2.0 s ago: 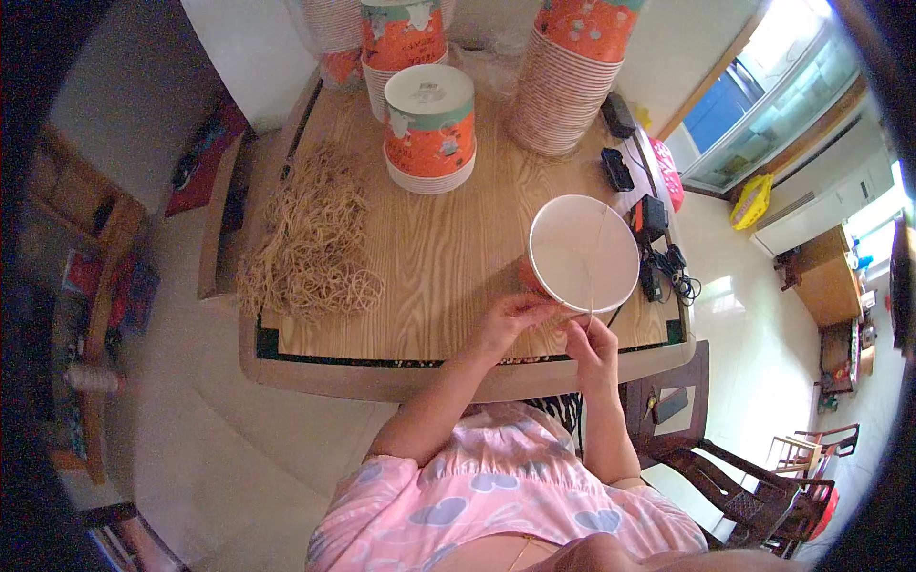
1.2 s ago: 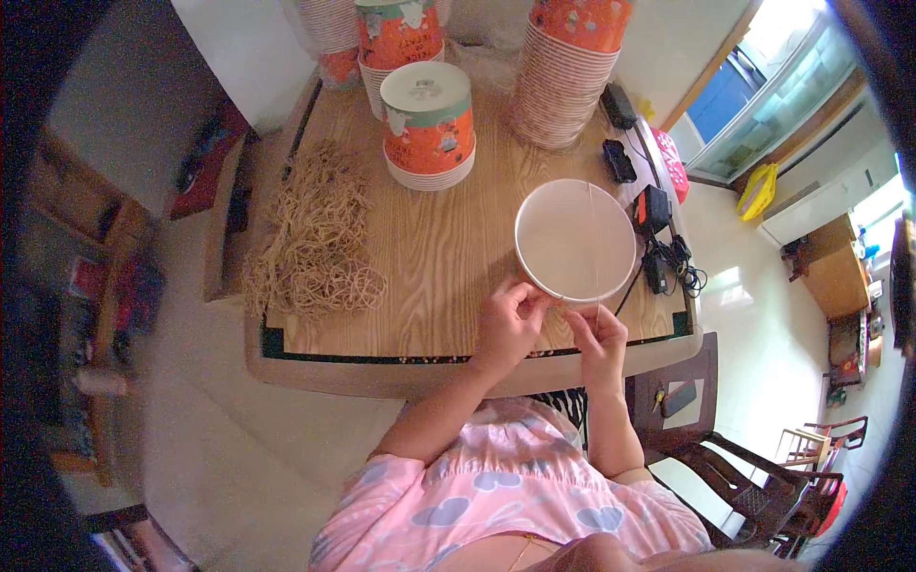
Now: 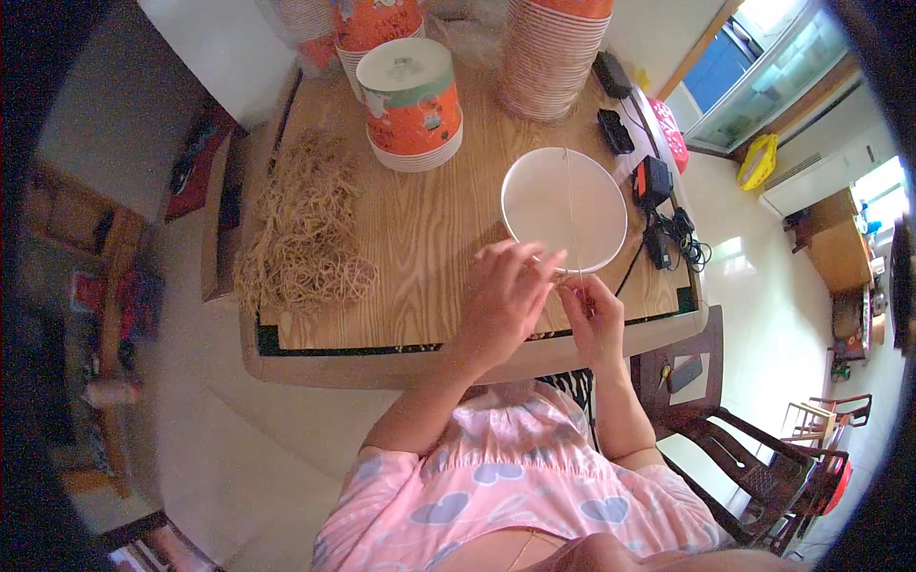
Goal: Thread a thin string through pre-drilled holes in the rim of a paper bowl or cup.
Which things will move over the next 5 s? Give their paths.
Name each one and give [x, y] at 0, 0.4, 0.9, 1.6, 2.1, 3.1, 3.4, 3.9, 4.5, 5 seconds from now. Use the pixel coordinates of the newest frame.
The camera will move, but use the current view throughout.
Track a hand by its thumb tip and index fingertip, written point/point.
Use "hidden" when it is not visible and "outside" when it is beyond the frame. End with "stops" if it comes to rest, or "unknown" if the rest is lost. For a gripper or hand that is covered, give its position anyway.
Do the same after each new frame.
orange printed paper bucket: [564, 212] [553, 208] [522, 210] [520, 210] [521, 211] [526, 218] [525, 220] [528, 223] [530, 221] [531, 229]
thin tan twine string: [574, 237] [579, 255] [542, 234] [534, 225] [536, 237] [539, 234] [534, 230] [548, 242] [555, 231] [551, 246]
left hand: [542, 282]/[548, 254] [553, 261]/[563, 253] [538, 241]/[549, 214] [508, 227]/[513, 203] [519, 239]/[524, 224] [524, 237]/[532, 222] [525, 233]/[524, 215] [532, 247]/[542, 237] [534, 248]/[539, 235] [528, 245]/[535, 223]
right hand: [566, 291]/[565, 290] [582, 269]/[582, 268] [557, 252]/[555, 236] [544, 244]/[551, 243] [540, 250]/[550, 254] [551, 246]/[554, 245] [538, 244]/[550, 237] [552, 252]/[557, 246] [555, 250]/[559, 243] [564, 259]/[566, 248]

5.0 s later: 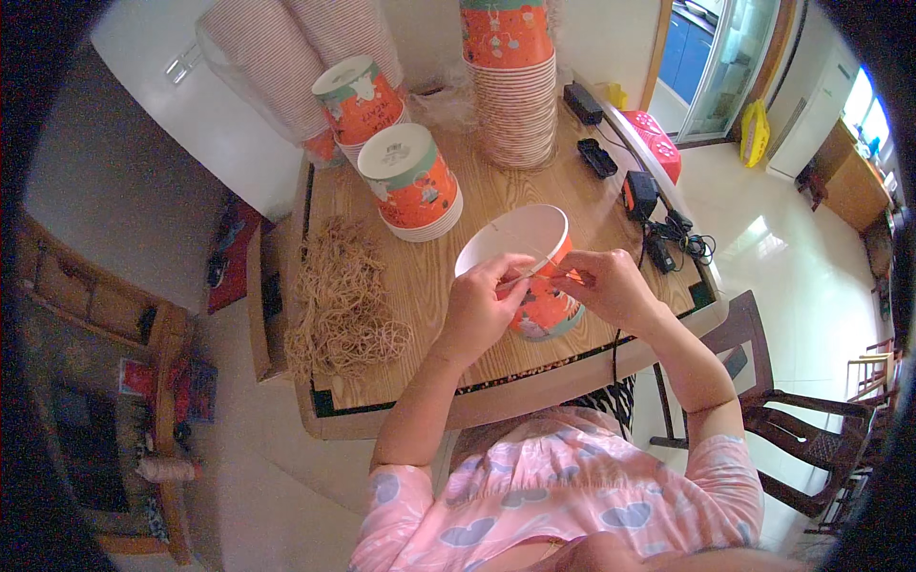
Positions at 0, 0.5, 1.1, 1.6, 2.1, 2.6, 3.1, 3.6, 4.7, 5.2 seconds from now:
orange printed paper bucket: [527, 267] [514, 268] [515, 268] [520, 271] [519, 270] [535, 258] [573, 261] [538, 277] [540, 283] [551, 283]
thin tan twine string: [547, 277] [541, 274] [541, 274] [546, 277] [546, 271] [565, 226] [565, 163] hidden hidden [570, 289]
left hand: [526, 281]/[528, 261] [531, 284]/[528, 266] [531, 287]/[527, 266] [529, 289]/[537, 277] [533, 290]/[538, 276] [531, 316]/[528, 303] [524, 323]/[518, 288] [464, 291]/[450, 263] [499, 303]/[494, 285] [499, 322]/[500, 263]
right hand: [561, 286]/[561, 276] [558, 277]/[557, 270] [553, 285]/[551, 276] [554, 288]/[553, 280] [558, 290]/[552, 276] [586, 243]/[571, 242] [575, 159]/[559, 180] [551, 216]/[524, 220] [576, 259]/[564, 263] [600, 268]/[596, 267]

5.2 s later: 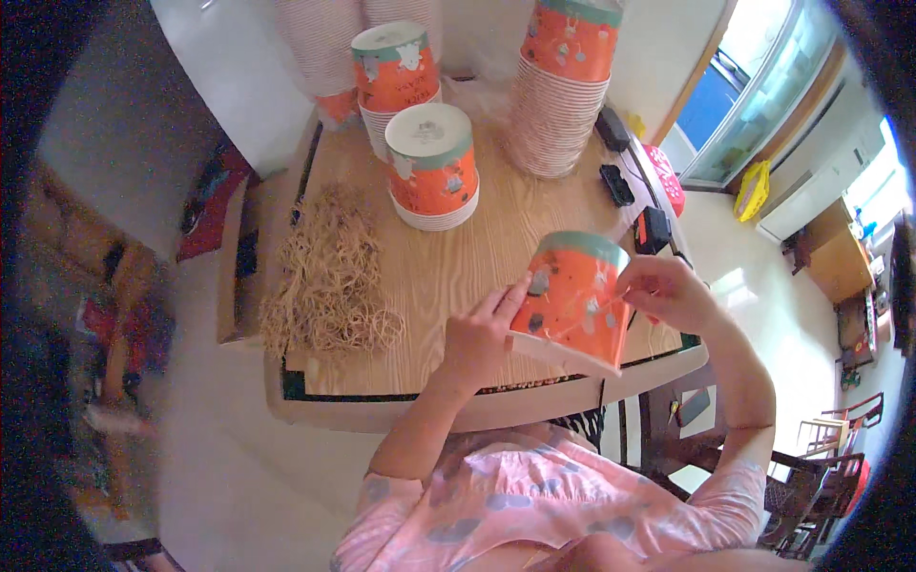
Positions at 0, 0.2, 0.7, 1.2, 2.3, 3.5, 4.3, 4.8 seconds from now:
orange printed paper bucket: [572, 303] [580, 294] [559, 328] [560, 343] [554, 348] [559, 359] [554, 374] [555, 333]
thin tan twine string: [593, 313] [596, 298] [571, 321] [571, 340] [560, 341] [570, 360] [566, 354] [574, 331]
left hand: [506, 331]/[525, 273] [515, 319]/[536, 267] [521, 320]/[534, 287] [524, 332]/[534, 300] [547, 351]/[550, 331] [543, 367]/[544, 361] [539, 360]/[547, 350] [530, 344]/[538, 336]
right hand: [625, 299]/[621, 297] [620, 271]/[616, 265] [589, 336]/[579, 316] [585, 341]/[581, 335] [573, 335]/[573, 331] [582, 363]/[580, 353] [580, 346]/[580, 340] [600, 341]/[599, 336]

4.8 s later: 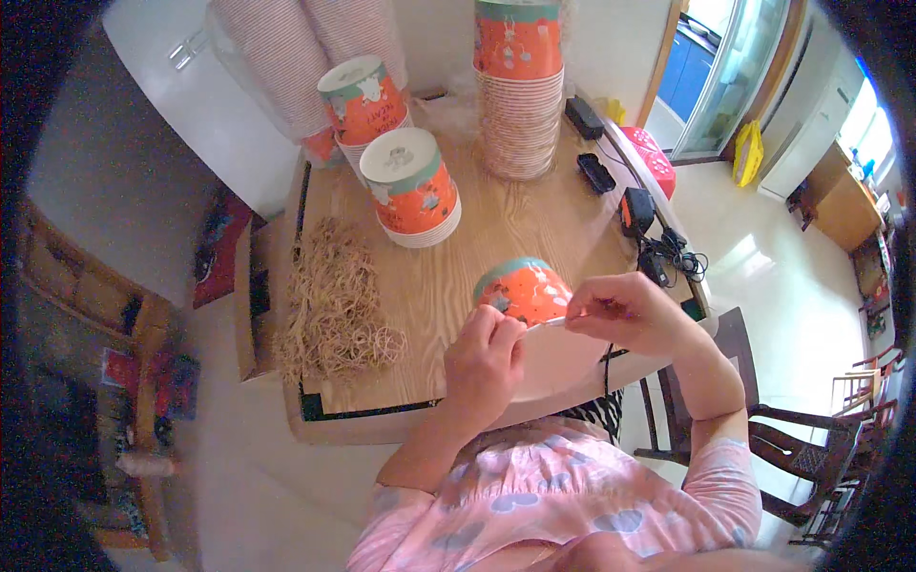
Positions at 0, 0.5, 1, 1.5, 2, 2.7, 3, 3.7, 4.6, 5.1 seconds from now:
orange printed paper bucket: [532, 326] [545, 350] [544, 346] [541, 342] [550, 349] [550, 320] [554, 203] outside [511, 22] [512, 32]
thin tan twine string: [551, 322] [547, 326] [549, 328] [553, 329] [550, 311] [557, 289] [599, 197] hidden hidden hidden
left hand: [514, 340]/[518, 331] [534, 333]/[528, 331] [542, 323]/[534, 327] [548, 362]/[549, 347] [516, 338]/[513, 333] [503, 327]/[499, 327] [454, 279]/[445, 264] [533, 302]/[533, 286] [541, 306]/[539, 299] [542, 307]/[540, 302]
right hand: [576, 328]/[575, 323] [554, 316]/[553, 312] [562, 316]/[561, 312] [560, 315]/[563, 313] [574, 300]/[571, 289] [599, 266]/[576, 244] [629, 178]/[621, 154] outside [562, 6]/outside [558, 36]/[544, 1]

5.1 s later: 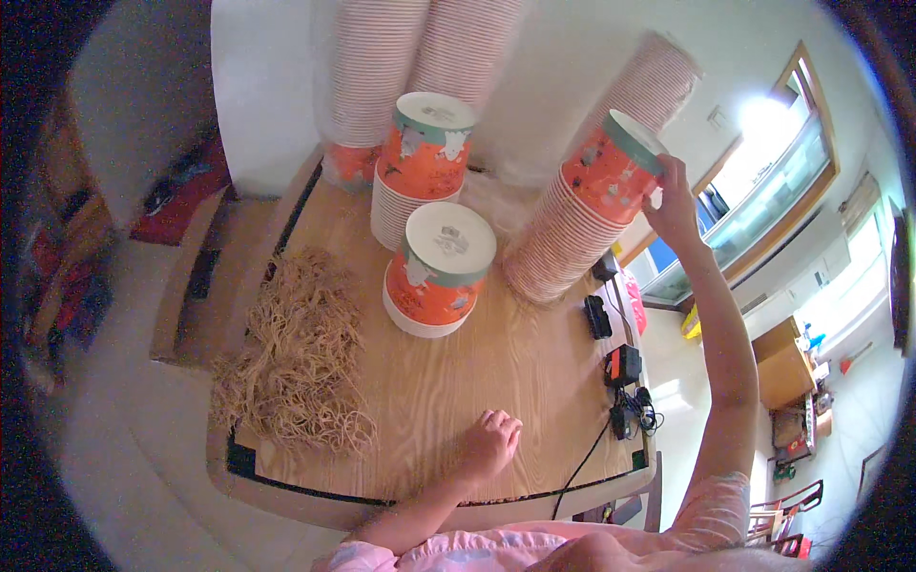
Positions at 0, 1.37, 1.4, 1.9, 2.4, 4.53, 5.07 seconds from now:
orange printed paper bucket: [614, 169] [634, 213] stops
orange printed paper bucket: [441, 265] [442, 262] [441, 263] [458, 250] [506, 369] [478, 456] [476, 455]
left hand: [517, 432]/[517, 427] [385, 274]/[383, 282] [385, 275]/[383, 283] [394, 262]/[384, 268] [431, 320]/[428, 308] [324, 372]/[311, 376] [310, 360]/[302, 361]
right hand: [648, 195]/[658, 158] [485, 284]/[480, 289] [484, 283]/[480, 288] [497, 277]/[493, 283] [535, 315]/[531, 302] [528, 416]/[527, 413] [526, 417]/[526, 414]

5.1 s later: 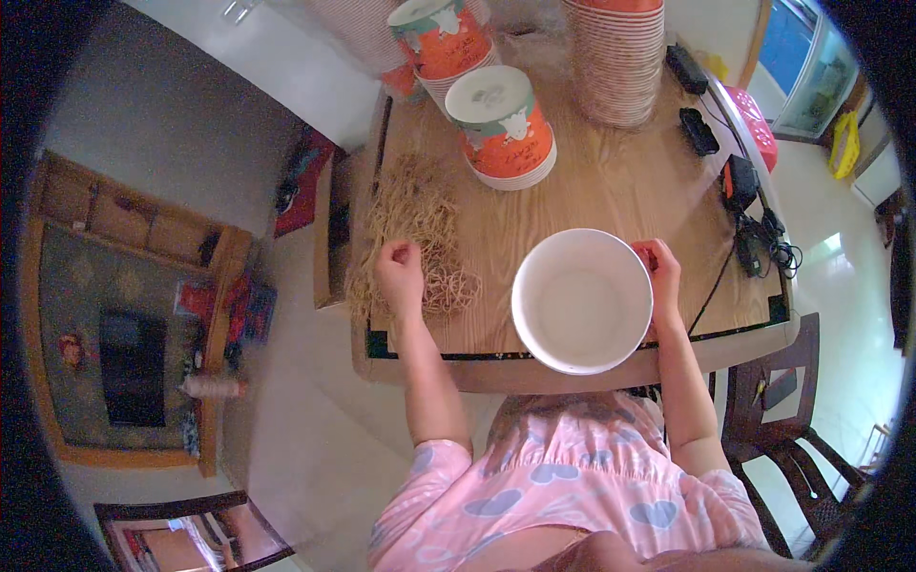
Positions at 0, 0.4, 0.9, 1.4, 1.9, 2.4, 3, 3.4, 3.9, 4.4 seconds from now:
orange printed paper bucket: [584, 300] [581, 301] [583, 302] [583, 304] [563, 311] [559, 312] [549, 310] stops
thin tan twine string: hidden [448, 252] [355, 223] [597, 269] [595, 284] [601, 289] [593, 265] [592, 255] stops
left hand: [414, 243]/[410, 247] [449, 245]/[439, 252] [252, 186]/[261, 183] [588, 269]/[583, 265] [588, 289]/[588, 283] [593, 294]/[593, 286] [574, 270]/[572, 266] [577, 267]/[577, 262] stops
right hand: [639, 254]/[638, 251] [639, 254]/[638, 250] [640, 255]/[638, 252] [634, 256]/[635, 237] [617, 306]/[628, 281] [608, 303]/[613, 295] [615, 259]/[614, 255] [603, 257]/[597, 254] stops

